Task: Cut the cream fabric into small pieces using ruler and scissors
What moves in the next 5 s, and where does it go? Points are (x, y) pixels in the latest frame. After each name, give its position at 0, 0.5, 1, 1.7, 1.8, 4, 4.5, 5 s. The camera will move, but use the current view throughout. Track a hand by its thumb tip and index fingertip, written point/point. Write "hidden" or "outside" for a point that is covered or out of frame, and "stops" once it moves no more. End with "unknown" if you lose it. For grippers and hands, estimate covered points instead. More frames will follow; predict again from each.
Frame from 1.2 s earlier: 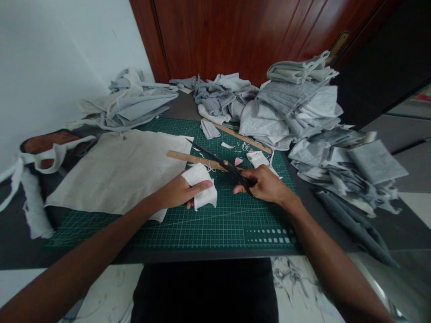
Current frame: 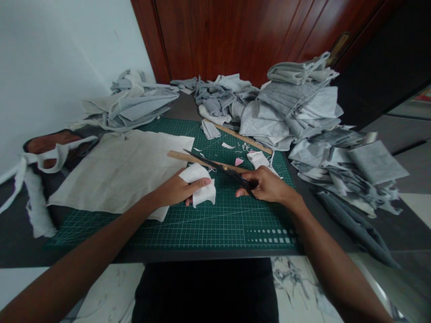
black tailor scissors: (226, 170) (225, 177) (231, 169) (229, 172) (229, 176) (230, 161) stops
small cream fabric strip: (200, 182) (199, 181) (198, 180) (200, 185) (200, 187) (191, 184) stops
right hand: (235, 196)/(251, 192) (235, 204)/(247, 195) (239, 198)/(243, 187) (240, 199)/(242, 189) (240, 204)/(242, 192) (238, 179)/(244, 173) stops

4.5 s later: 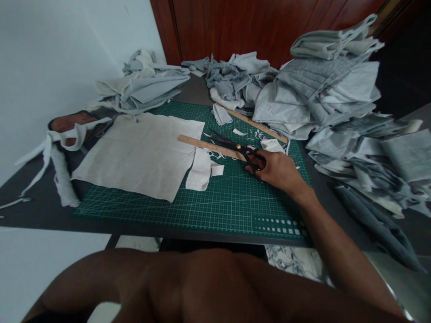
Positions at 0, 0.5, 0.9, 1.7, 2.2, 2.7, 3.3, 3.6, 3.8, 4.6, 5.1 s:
black tailor scissors: (240, 149) (240, 149) (238, 148) (244, 142) (241, 143) (245, 136) (254, 132) (250, 135) (246, 138) (238, 149) (236, 149)
small cream fabric strip: (199, 169) (199, 169) (199, 169) (199, 169) (194, 160) (212, 186) (202, 189) (198, 193) (176, 179) (209, 122) (209, 120)
right hand: (248, 167)/(255, 161) (249, 167)/(254, 161) (247, 166)/(254, 158) (249, 158)/(256, 157) (248, 162)/(256, 154) (246, 163)/(253, 156) (251, 159)/(245, 159) (250, 163)/(242, 163) (247, 168)/(239, 168) (258, 170)/(239, 182) (256, 165)/(238, 181)

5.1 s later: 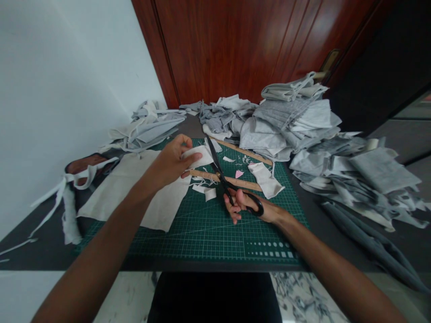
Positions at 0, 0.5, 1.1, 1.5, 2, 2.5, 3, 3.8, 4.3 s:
black tailor scissors: (222, 179) (220, 174) (238, 161) (229, 171) (227, 178) (225, 180) (222, 177) (222, 175) (229, 175)
small cream fabric strip: (199, 156) (196, 152) (198, 159) (198, 158) (198, 162) (196, 165) (195, 164) (197, 164) (194, 158)
left hand: (204, 155)/(191, 149) (202, 152)/(190, 147) (204, 160)/(197, 148) (203, 162)/(196, 144) (206, 166)/(198, 149) (205, 166)/(196, 150) (202, 164)/(196, 149) (203, 163)/(200, 147) (200, 155)/(196, 154)
right hand: (237, 192)/(227, 206) (226, 195)/(233, 203) (243, 177)/(235, 186) (235, 193)/(232, 193) (241, 201)/(231, 201) (237, 203)/(238, 205) (232, 204)/(242, 203) (226, 204)/(242, 202) (241, 199)/(237, 201)

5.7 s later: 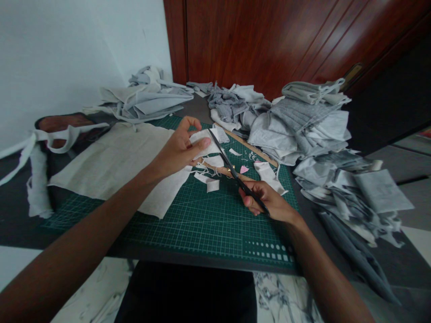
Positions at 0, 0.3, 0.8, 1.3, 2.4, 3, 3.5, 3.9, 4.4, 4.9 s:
small cream fabric strip: (205, 144) (207, 143) (208, 144) (208, 145) (205, 145) (203, 148) (201, 144) (208, 138) (204, 138) (204, 135)
left hand: (215, 143)/(200, 132) (219, 145)/(206, 134) (217, 139)/(208, 151) (215, 140)/(207, 154) (217, 151)/(209, 147) (216, 154)/(211, 138) (215, 153)/(210, 134) (211, 138)/(200, 142) (211, 136)/(201, 132) (212, 137)/(202, 143)
right hand: (242, 201)/(248, 204) (238, 201)/(249, 203) (237, 200)/(247, 204) (234, 201)/(246, 202) (245, 204)/(238, 204) (249, 209)/(240, 205) (241, 205)/(247, 204) (242, 197)/(248, 200) (237, 202)/(247, 202) (237, 201)/(247, 204)

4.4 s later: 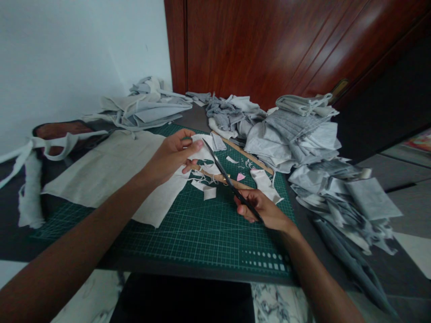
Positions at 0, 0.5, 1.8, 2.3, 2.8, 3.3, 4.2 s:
black tailor scissors: (227, 179) (227, 179) (227, 178) (240, 167) (254, 162) (245, 169) (228, 181)
small cream fabric strip: (202, 147) (202, 145) (211, 160) (215, 165) (221, 178) (211, 160) (201, 134)
left hand: (209, 146)/(199, 142) (210, 147)/(200, 152) (219, 162)/(211, 165) (221, 167)/(216, 168) (227, 178)/(218, 177) (215, 155)/(211, 157) (198, 138)/(189, 139)
right hand: (234, 211)/(244, 210) (234, 210)/(244, 212) (232, 207)/(242, 212) (243, 193)/(245, 201) (244, 184)/(247, 190) unknown

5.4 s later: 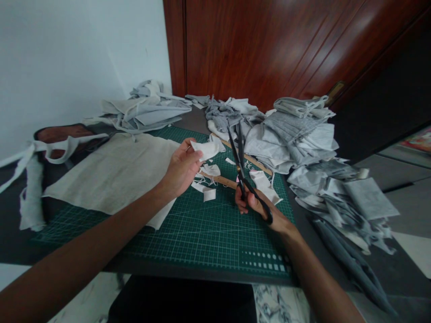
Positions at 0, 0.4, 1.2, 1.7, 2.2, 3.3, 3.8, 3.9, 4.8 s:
black tailor scissors: (242, 174) (230, 181) (227, 184) (227, 184) (228, 182) (281, 152) (281, 156) (283, 155) (247, 168)
small cream fabric strip: (207, 148) (206, 149) (206, 152) (203, 149) (209, 152) (214, 171) (214, 171) (213, 170) (204, 157)
left hand: (204, 152)/(195, 144) (207, 154)/(196, 145) (212, 156)/(201, 149) (208, 152)/(197, 142) (205, 147)/(204, 147) (200, 148)/(211, 159) (209, 175)/(215, 172) (210, 176)/(216, 171) (200, 153)/(200, 150)
right hand: (248, 196)/(238, 202) (240, 206)/(233, 213) (238, 209)/(234, 214) (240, 211)/(233, 216) (236, 206)/(236, 213) (279, 176)/(270, 184) (270, 181)/(263, 186) (266, 178)/(262, 182) (254, 187)/(254, 181)

